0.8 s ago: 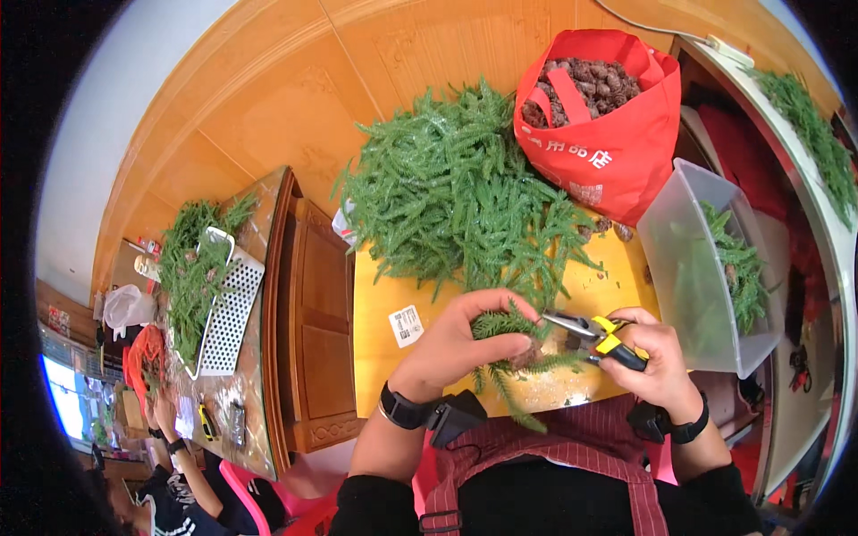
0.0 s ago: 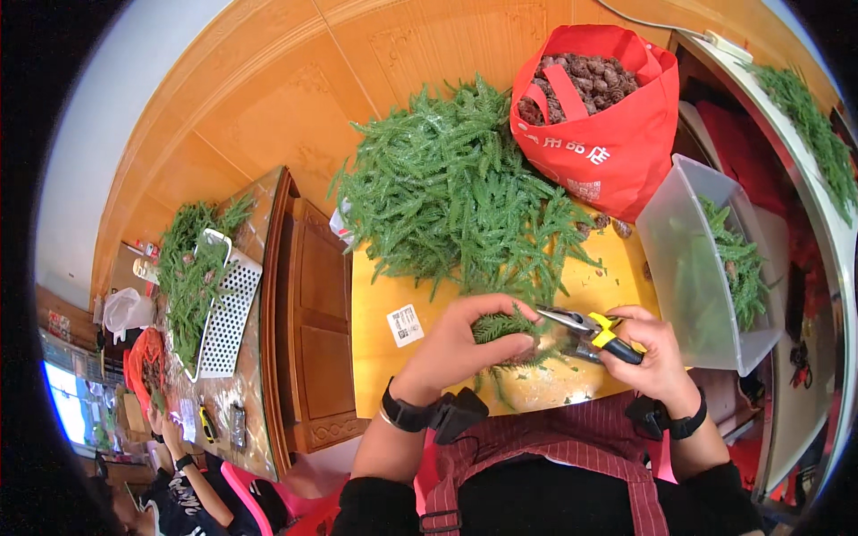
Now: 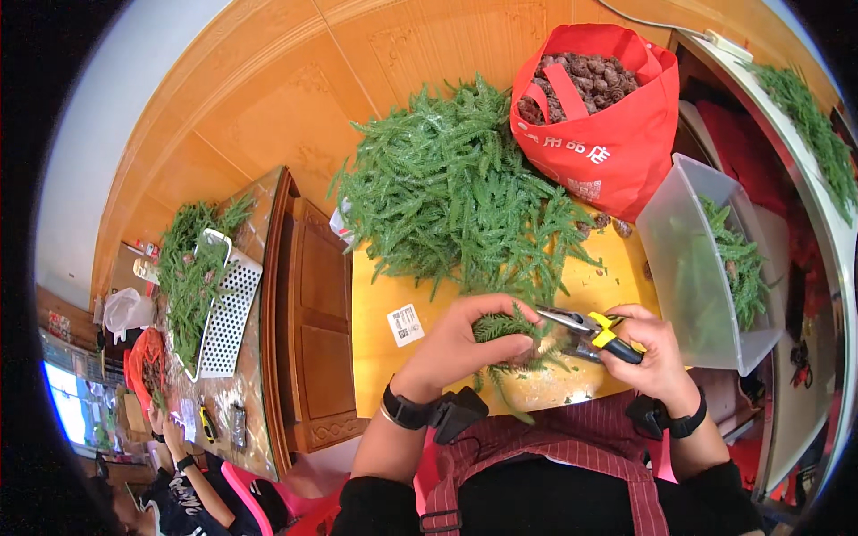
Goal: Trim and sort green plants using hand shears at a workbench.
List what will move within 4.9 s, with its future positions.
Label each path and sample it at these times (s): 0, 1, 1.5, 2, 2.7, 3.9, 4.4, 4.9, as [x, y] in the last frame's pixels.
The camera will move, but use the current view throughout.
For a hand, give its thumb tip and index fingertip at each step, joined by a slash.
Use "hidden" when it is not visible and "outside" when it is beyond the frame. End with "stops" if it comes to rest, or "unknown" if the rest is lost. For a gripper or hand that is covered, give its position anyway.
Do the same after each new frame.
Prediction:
yellow and black pliers: [597, 331] [593, 338] [589, 331] [595, 335] [598, 333] [588, 332] [592, 330] [602, 310]
green sprig with pine cone: [511, 343] [509, 354] [506, 331] [509, 353] [515, 341] [537, 340] [542, 339] [532, 335]
left hand: [525, 349]/[531, 325] [521, 340]/[530, 319] [521, 323]/[523, 307] [527, 340]/[528, 328] [527, 328]/[531, 315] [550, 335]/[554, 322] [555, 333]/[557, 323] [545, 332]/[543, 321]
right hand: [605, 356]/[625, 354] [602, 360]/[621, 355] [597, 356]/[612, 355] [604, 357]/[622, 354] [607, 351]/[616, 351] [596, 367]/[590, 366] [597, 362]/[588, 366] [607, 341]/[618, 349]

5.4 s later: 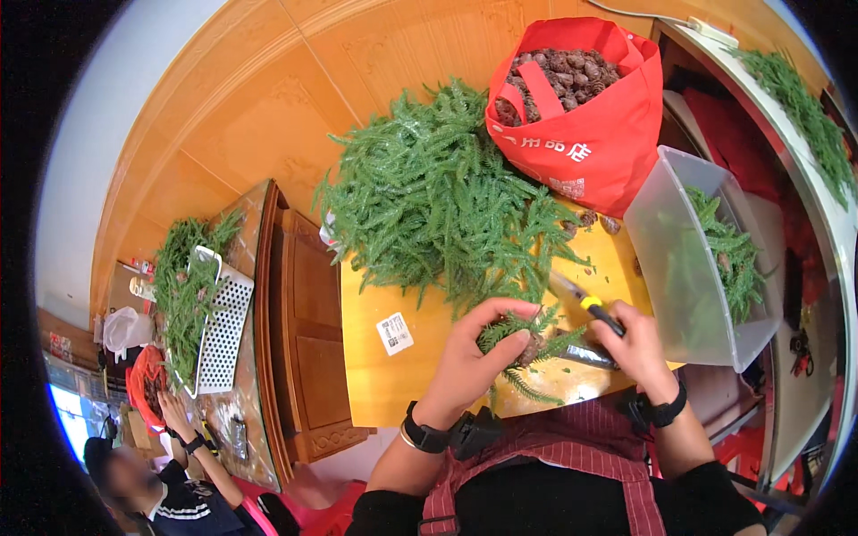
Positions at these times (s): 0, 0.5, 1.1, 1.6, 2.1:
yellow and black pliers: [590, 304] [605, 342] stops
left hand: [524, 334]/[532, 314] [530, 348]/[530, 316] [524, 352]/[522, 321] unknown
right hand: [599, 331]/[614, 330] [615, 376]/[627, 369] stops

